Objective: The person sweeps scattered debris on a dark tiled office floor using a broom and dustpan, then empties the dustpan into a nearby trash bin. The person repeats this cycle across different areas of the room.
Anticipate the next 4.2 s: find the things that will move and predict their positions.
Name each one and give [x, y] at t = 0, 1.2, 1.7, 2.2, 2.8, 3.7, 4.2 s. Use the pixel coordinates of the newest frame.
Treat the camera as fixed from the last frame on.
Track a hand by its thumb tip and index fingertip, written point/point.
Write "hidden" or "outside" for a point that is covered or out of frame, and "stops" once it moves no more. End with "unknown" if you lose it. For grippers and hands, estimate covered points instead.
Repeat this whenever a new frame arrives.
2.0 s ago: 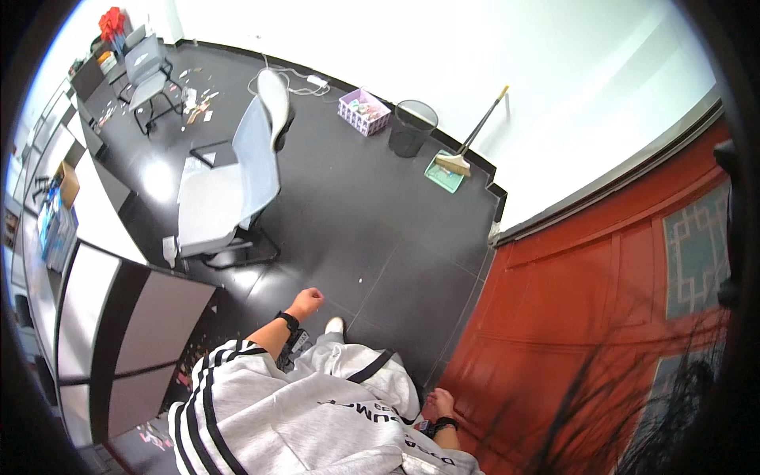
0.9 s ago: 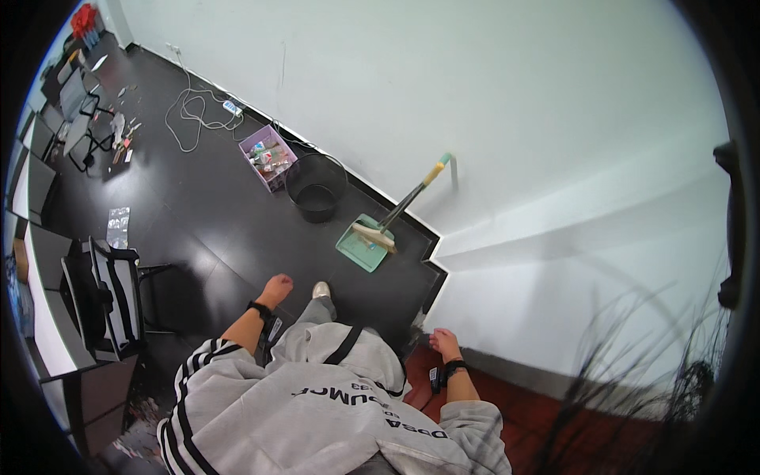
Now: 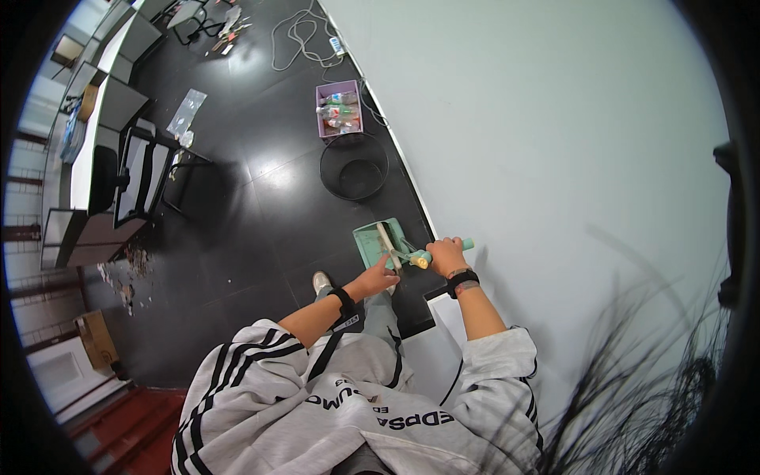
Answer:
green long-handled dustpan: [379, 243] [279, 223] [260, 176] [253, 135] [241, 85] [241, 38] [231, 43]
broom with beige head: [389, 246] [264, 241] [240, 190] [231, 134] [245, 33] outside [246, 8]
left hand: [398, 279]/[388, 252] [242, 265]/[234, 248] [210, 196]/[205, 184] [210, 131]/[206, 133] [182, 76]/[180, 83] [186, 16]/[184, 22] [187, 15]/[186, 20]
right hand: [434, 259]/[431, 255] [225, 273]/[222, 258] [182, 183]/[194, 187] [204, 111]/[206, 105] [220, 33]/[234, 25] outside outside

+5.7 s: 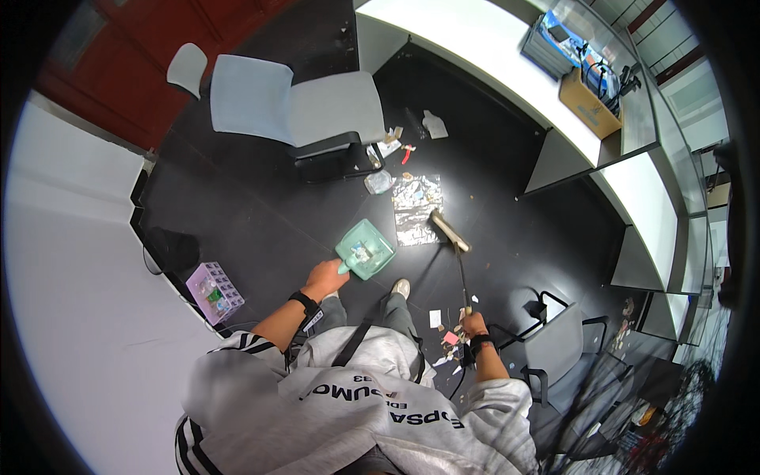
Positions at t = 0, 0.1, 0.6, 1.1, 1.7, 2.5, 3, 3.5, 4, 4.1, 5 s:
green long-handled dustpan: [365, 249] [369, 246] [351, 249] [345, 251] [341, 249] [337, 249] [325, 240] [316, 237] [310, 244] stops
broom with beige head: [450, 233] [445, 234] [382, 253] [405, 204] [385, 225] [361, 246] [362, 181] [353, 210] [337, 242] [332, 242] [334, 233]
large clear plastic bag: [418, 210] [418, 210] [381, 213] [374, 211] [358, 232] [343, 233] [327, 228] [325, 228] [309, 227] [299, 224] [310, 222]
clear plastic lid: [379, 182] [379, 182] [379, 182] [379, 182] [379, 182] [379, 182] [354, 180] [342, 203] [328, 209] [328, 209] [319, 241]
left hand: [347, 273]/[341, 269] [350, 269]/[344, 266] [347, 280]/[342, 275] [339, 285]/[331, 282] [344, 282]/[338, 279] [325, 293]/[316, 288] [320, 282]/[313, 282] [317, 270]/[313, 270] [308, 287]/[304, 288] [305, 290]/[301, 292] [312, 285]/[312, 287]
right hand: [461, 317]/[461, 323] [463, 319]/[464, 322] [448, 323]/[449, 321] [454, 283]/[456, 286] [455, 295]/[459, 288] [441, 301]/[445, 301] [428, 245]/[432, 247] [441, 269]/[444, 266] [435, 287]/[434, 283] [435, 281]/[435, 278] [429, 285]/[428, 281]

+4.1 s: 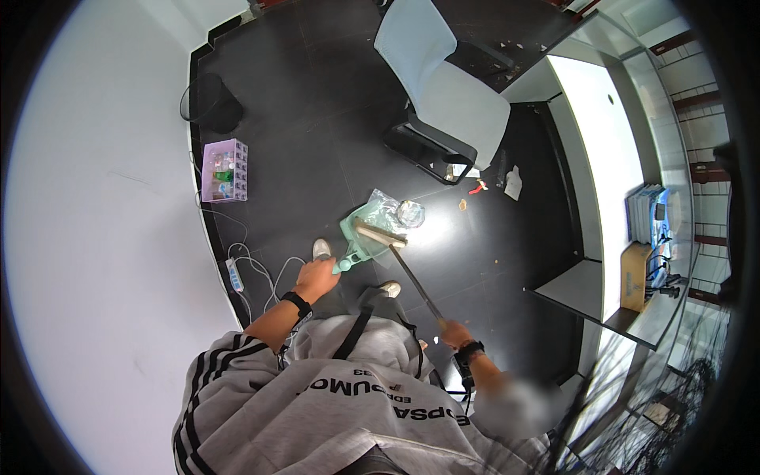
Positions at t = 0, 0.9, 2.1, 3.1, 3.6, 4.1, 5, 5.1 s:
green long-handled dustpan: [369, 230] [371, 231] [211, 124] [197, 73] [199, 82] [206, 95] [211, 79] [212, 78]
broom with beige head: [381, 235] [386, 227] [247, 106] [205, 67] [197, 70] [196, 88] [186, 74] [188, 74]
large clear plastic bag: [384, 215] [389, 215] [249, 110] [207, 87] [214, 95] [215, 109] stops
clear plastic lid: [410, 214] [374, 229] [234, 123] [200, 93] [224, 87] hidden hidden hidden
left hand: [337, 272]/[331, 269] [347, 272]/[343, 271] [185, 182]/[181, 188] [163, 82]/[156, 78] [184, 72]/[183, 66] [185, 98]/[181, 91] [198, 77]/[197, 70] [195, 75]/[194, 69]
right hand: [442, 335]/[442, 331] [431, 330]/[433, 327] [376, 184]/[380, 182] [339, 119]/[340, 116] [333, 125]/[333, 121] [321, 136]/[321, 132] [319, 130]/[317, 126] [319, 131]/[317, 127]

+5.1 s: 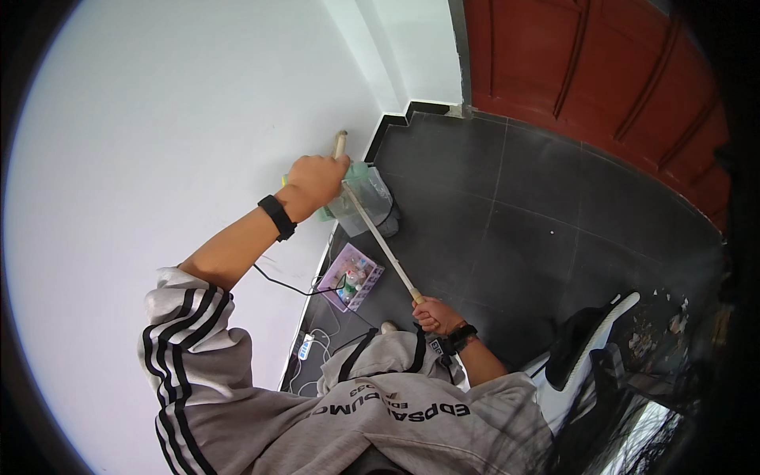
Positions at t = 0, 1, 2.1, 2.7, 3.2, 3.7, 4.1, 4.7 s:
green long-handled dustpan: [344, 194] [326, 209] [357, 281] [378, 309] [406, 389] [461, 465] outside [436, 473]
broom with beige head: [342, 158] [328, 176] [357, 164] [439, 273] [442, 466] outside [562, 473] [491, 470]
torn white paper scrap: [562, 442] [562, 442] [562, 442] [562, 442] [562, 442] [562, 442] [567, 448] [498, 468]
small red wrapper: [527, 432] [527, 432] [527, 432] [527, 432] [527, 432] [527, 432] [527, 432] [487, 447]
left hand: [330, 177]/[334, 169] [299, 184]/[302, 176] [281, 269]/[280, 258] [335, 304]/[333, 297] [372, 369]/[375, 357] [412, 452]/[414, 443] outside/[422, 470] [388, 464]/[389, 457]
right hand: [414, 312]/[416, 306] [410, 311]/[415, 307] [422, 309]/[426, 306] [395, 410]/[395, 415] outside outside outside outside

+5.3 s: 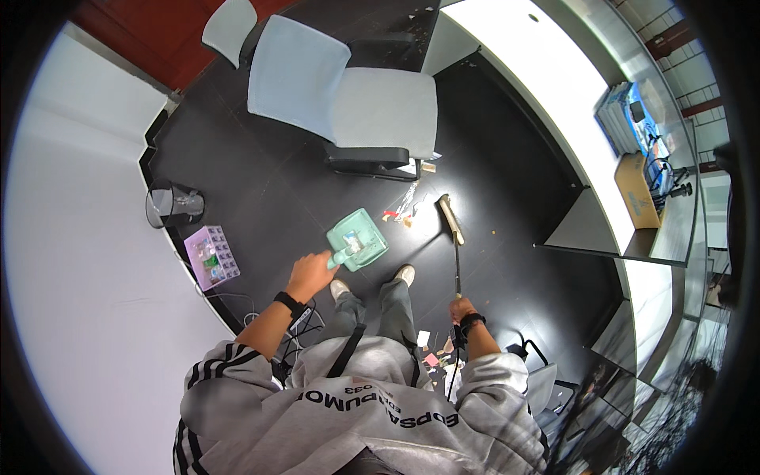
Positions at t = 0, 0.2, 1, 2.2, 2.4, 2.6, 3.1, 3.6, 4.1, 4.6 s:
green long-handled dustpan: [356, 240] [356, 240] [353, 251] [295, 263] [249, 263] [209, 263] [125, 212] [110, 192] [107, 182] [101, 185]
broom with beige head: [451, 221] [437, 220] [398, 221] [342, 222] [290, 215] [255, 209] [204, 166] [209, 151] [212, 138] [213, 139]
torn white paper scrap: [417, 216] [417, 216] [352, 252] [319, 254] [284, 248] [249, 245] [158, 220] [138, 218] [138, 207] [158, 201]
small red wrapper: [389, 215] [389, 215] [336, 243] hidden hidden hidden hidden hidden [123, 202] [144, 188]
left hand: [338, 266]/[326, 263] [346, 261]/[334, 258] [326, 285]/[316, 281] [279, 315]/[275, 317] [246, 319]/[244, 325] [215, 320]/[215, 326] [127, 284]/[129, 302] [98, 223]/[91, 235] [114, 205]/[107, 206] [109, 204]/[101, 205]
right hand: [449, 317]/[451, 320] [441, 319]/[443, 319] [462, 326]/[465, 328] [434, 312]/[439, 312] [393, 280]/[398, 281] [359, 257]/[363, 254] [287, 204]/[289, 202] [269, 194]/[272, 193] [265, 196]/[266, 192] [262, 193]/[264, 192]

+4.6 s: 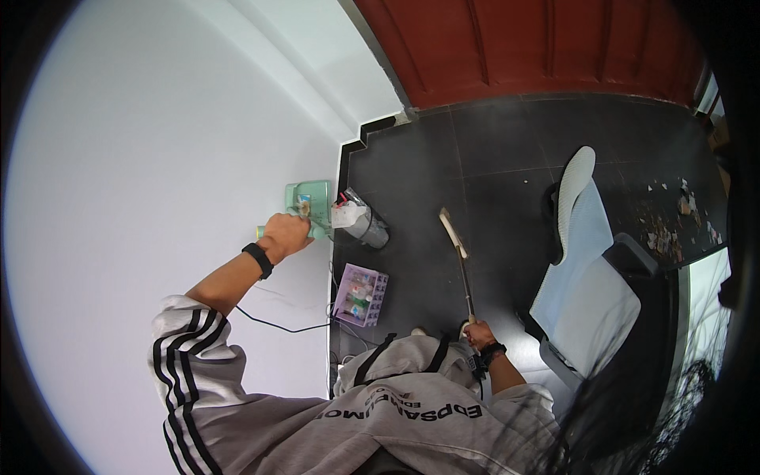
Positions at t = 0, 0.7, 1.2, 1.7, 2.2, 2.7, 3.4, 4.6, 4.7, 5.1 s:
green long-handled dustpan: [309, 207] [329, 239] [419, 293] [426, 333] [475, 373] [519, 420] [501, 451] [539, 470] [537, 472] [531, 473]
broom with beige head: [454, 234] [452, 249] [468, 289] [485, 369] [538, 426] [602, 395] [590, 390] [591, 374] [589, 385] [591, 413]
shiny white wrapper: [566, 349] [566, 349] [566, 349] [566, 349] [566, 349] [566, 349] [572, 337] [571, 347] [572, 358] [574, 374]
brown cardboard scraps: [581, 366] [581, 366] [581, 366] [581, 366] [581, 366] [581, 366] [584, 357] [583, 354] [584, 366] [582, 393]
left hand: [309, 239]/[298, 230] [258, 219]/[238, 223] [321, 269]/[317, 260] [380, 307]/[371, 306] [428, 358]/[416, 351] [460, 432]/[443, 429] outside outside outside outside
right hand: [464, 328]/[466, 329] [466, 337]/[470, 338] [471, 376]/[473, 379] [446, 439]/[444, 446] outside [544, 471]/[544, 470] [582, 460]/[583, 460] [608, 436]/[610, 432] [603, 446]/[604, 443] outside

